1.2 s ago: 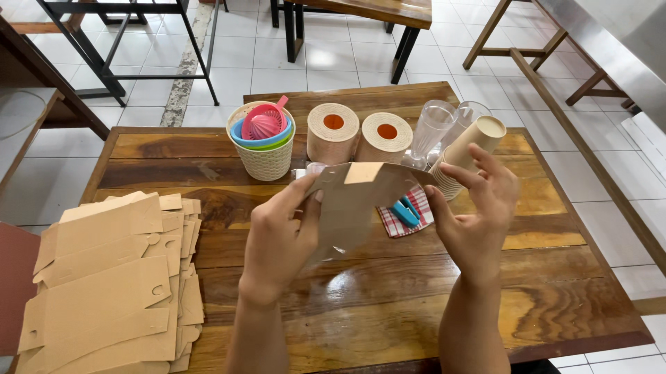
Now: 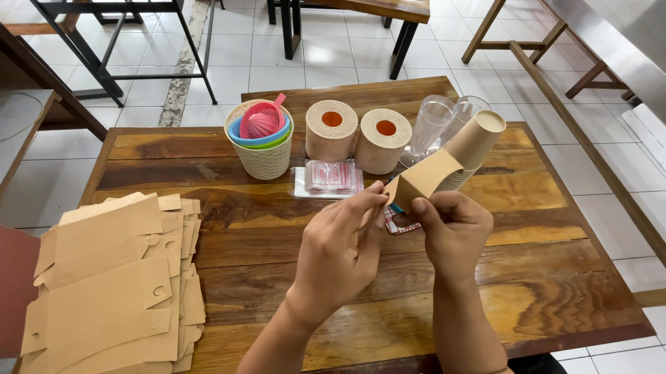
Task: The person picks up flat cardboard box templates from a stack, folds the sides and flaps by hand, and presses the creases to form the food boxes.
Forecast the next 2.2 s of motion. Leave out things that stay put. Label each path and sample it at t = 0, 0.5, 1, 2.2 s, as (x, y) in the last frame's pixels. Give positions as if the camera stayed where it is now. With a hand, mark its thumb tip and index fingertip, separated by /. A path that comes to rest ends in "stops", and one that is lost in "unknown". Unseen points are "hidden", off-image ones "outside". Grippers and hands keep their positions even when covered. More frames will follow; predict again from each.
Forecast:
brown cardboard box template: (416, 189) (410, 197) (408, 197) (413, 211)
right hand: (417, 201)/(420, 208) (397, 215)/(411, 220) (400, 207)/(400, 211) (413, 213)/(398, 197)

